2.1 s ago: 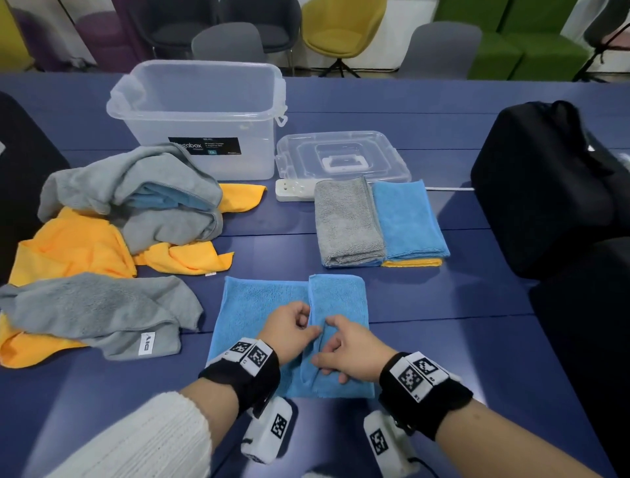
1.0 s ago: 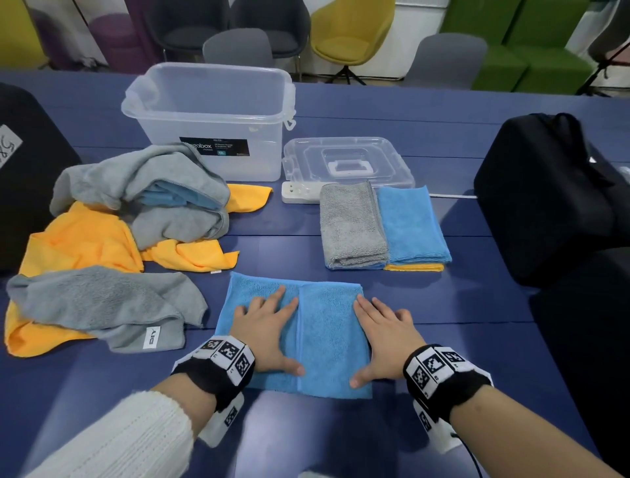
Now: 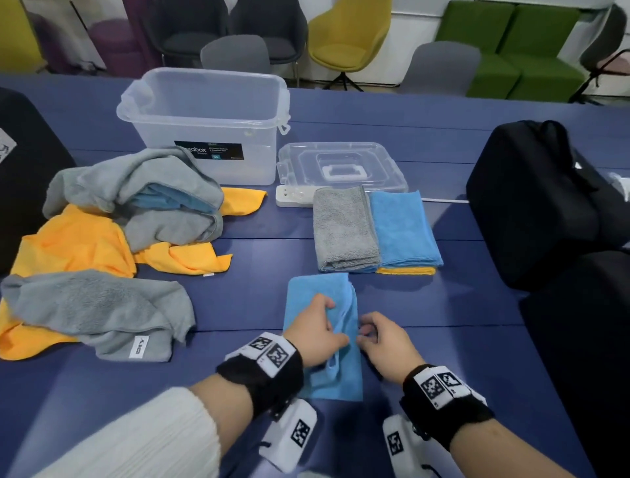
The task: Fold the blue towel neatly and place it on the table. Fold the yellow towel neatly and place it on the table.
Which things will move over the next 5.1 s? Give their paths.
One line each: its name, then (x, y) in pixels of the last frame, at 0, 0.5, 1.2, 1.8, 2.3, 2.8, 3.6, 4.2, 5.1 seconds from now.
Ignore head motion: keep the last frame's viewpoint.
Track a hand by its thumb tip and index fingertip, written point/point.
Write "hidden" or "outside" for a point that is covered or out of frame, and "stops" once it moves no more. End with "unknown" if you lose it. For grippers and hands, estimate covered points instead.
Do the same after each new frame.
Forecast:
blue towel: (323, 335) (322, 337) (373, 290) (398, 228) (400, 227) (400, 224) (413, 231) stops
yellow towel: (183, 257) (183, 257) (183, 257) (183, 257) (183, 257) (183, 257) (192, 255) (139, 179) (261, 201)
left hand: (345, 333)/(334, 307) (360, 346)/(348, 319) (361, 287)/(349, 263) (393, 246)/(385, 212) (395, 245)/(384, 212) (391, 262)/(387, 243) (170, 264)/(188, 251) (87, 178)/(101, 168) (127, 139)/(126, 125)
right hand: (359, 338)/(354, 326) (350, 328)/(362, 341) (396, 293)/(400, 280) (426, 237)/(425, 215) (429, 233)/(436, 220) (428, 240)/(432, 228) (225, 282)/(211, 272) (196, 93)/(181, 84) (408, 160)/(422, 122)

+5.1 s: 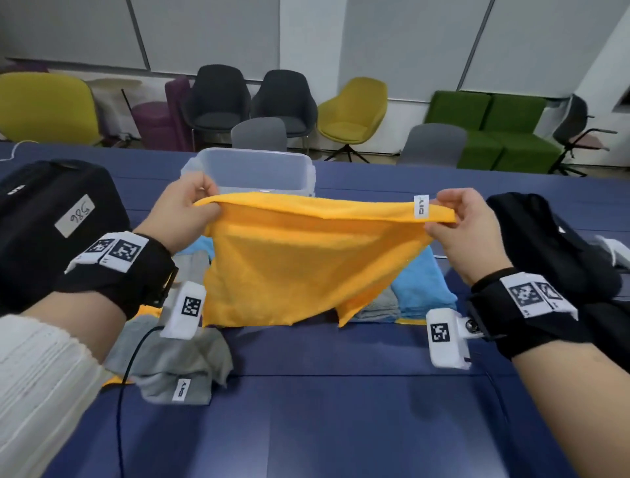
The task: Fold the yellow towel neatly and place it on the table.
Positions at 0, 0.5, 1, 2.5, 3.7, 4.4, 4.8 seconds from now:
yellow towel: (310, 256) (331, 286) (358, 261) (342, 427) (341, 305) (341, 302) (349, 296)
left hand: (220, 210)/(222, 201) (252, 210)/(247, 212) (241, 180)/(257, 184) (267, 359)/(274, 354) (243, 254)/(238, 252) (240, 258)/(241, 255) (239, 247)/(244, 252)
right hand: (424, 226)/(433, 200) (481, 249)/(476, 241) (509, 199)/(512, 211) (408, 404)/(389, 365) (456, 265)/(455, 265) (461, 271)/(470, 276) (470, 269)/(476, 274)

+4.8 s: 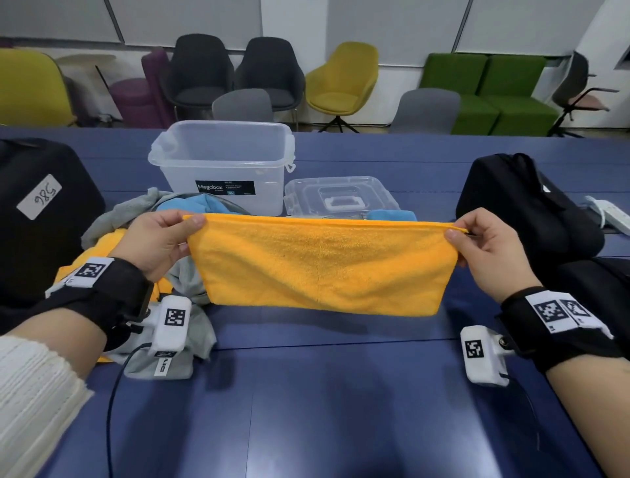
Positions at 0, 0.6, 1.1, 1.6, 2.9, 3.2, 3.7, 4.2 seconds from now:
yellow towel: (322, 264) (318, 264) (333, 366) (334, 362) (336, 353) (333, 354) (325, 353) (297, 353)
left hand: (202, 218)/(209, 223) (198, 225)/(198, 221) (241, 308)/(228, 314) (245, 304)/(244, 310) (269, 411)/(267, 311) (249, 406)/(264, 311) (328, 342)/(329, 335) (312, 340)/(303, 343)
right hand: (447, 231)/(453, 236) (453, 251)/(450, 255) (427, 314)/(429, 318) (421, 320)/(420, 317) (420, 406)/(417, 321) (417, 384)/(438, 318) (380, 344)/(383, 337) (313, 358)/(315, 341)

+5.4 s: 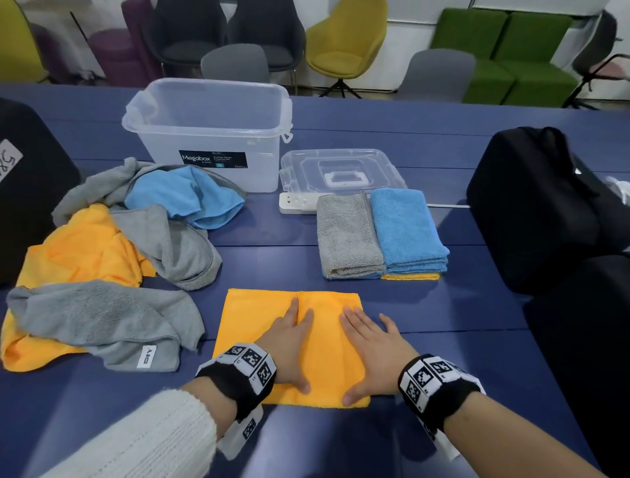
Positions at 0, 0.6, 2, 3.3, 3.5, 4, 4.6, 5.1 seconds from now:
yellow towel: (293, 346) (299, 349) (299, 350) (311, 359) (335, 359) (345, 355) (356, 357) (350, 351)
left hand: (311, 392)/(312, 304) (283, 342)/(274, 296) (311, 402)/(314, 326) (262, 332)/(255, 322) (316, 335)/(300, 301) (354, 360)/(346, 324) (344, 339)/(343, 324) (320, 338)/(313, 334)
right hand: (341, 402)/(342, 311) (349, 405)/(347, 314) (375, 425)/(364, 394) (348, 396)/(345, 313) (348, 395)/(346, 312) (350, 395)/(350, 319) (357, 331)/(373, 340) (360, 344)/(370, 339)

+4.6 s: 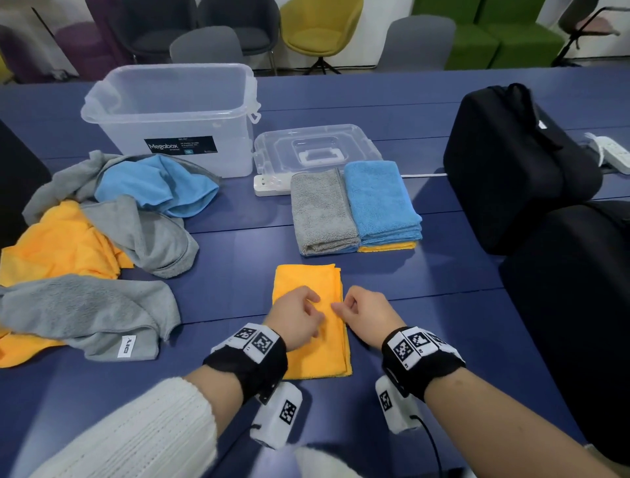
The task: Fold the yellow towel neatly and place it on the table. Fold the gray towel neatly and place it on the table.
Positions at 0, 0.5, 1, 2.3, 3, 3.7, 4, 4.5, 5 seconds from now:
yellow towel: (313, 320) (311, 310) (315, 146) (313, 143) (301, 197) stops
gray towel: (146, 236) (146, 236) (146, 236) (146, 236) (137, 226) (113, 154) (153, 142) (281, 211) (306, 229)
left hand: (319, 311)/(318, 297) (298, 313)/(292, 310) (313, 225)/(290, 199) (340, 242)/(314, 199) (190, 262)/(188, 243) (20, 104)/(18, 100) outside (108, 114)/(90, 120) (109, 199)/(133, 185)
right hand: (332, 303)/(348, 310) (337, 315)/(346, 309) (357, 224)/(351, 218) (359, 221)/(370, 203) (225, 246)/(210, 235) (147, 115)/(160, 113) (201, 18)/(252, 21) (432, 77)/(447, 83) (475, 190)/(474, 197)

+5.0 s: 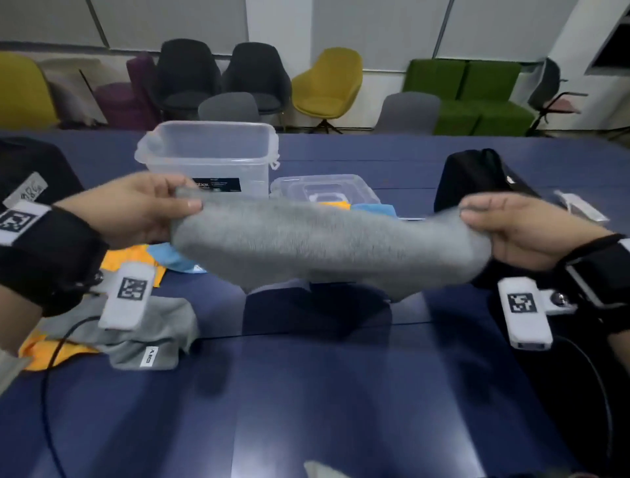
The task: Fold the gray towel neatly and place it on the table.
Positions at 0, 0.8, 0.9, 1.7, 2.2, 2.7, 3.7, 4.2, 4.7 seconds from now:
gray towel: (330, 243) (319, 365) (318, 365) (319, 344) (331, 306) (316, 342) (296, 334) stops
left hand: (202, 209)/(204, 204) (238, 319)/(233, 323) (239, 316)/(234, 321) (238, 307)/(235, 299) (216, 283)/(195, 279) (233, 293)/(226, 291) (324, 307)/(316, 323) (309, 315)/(305, 311) (310, 324)/(308, 300)
right hand: (454, 217)/(455, 223) (398, 320)/(408, 319) (396, 319)/(407, 319) (401, 300)/(414, 293) (442, 295)/(460, 281) (403, 295)/(401, 292) (320, 341)/(329, 313) (337, 321)/(331, 313) (328, 357)/(327, 306)

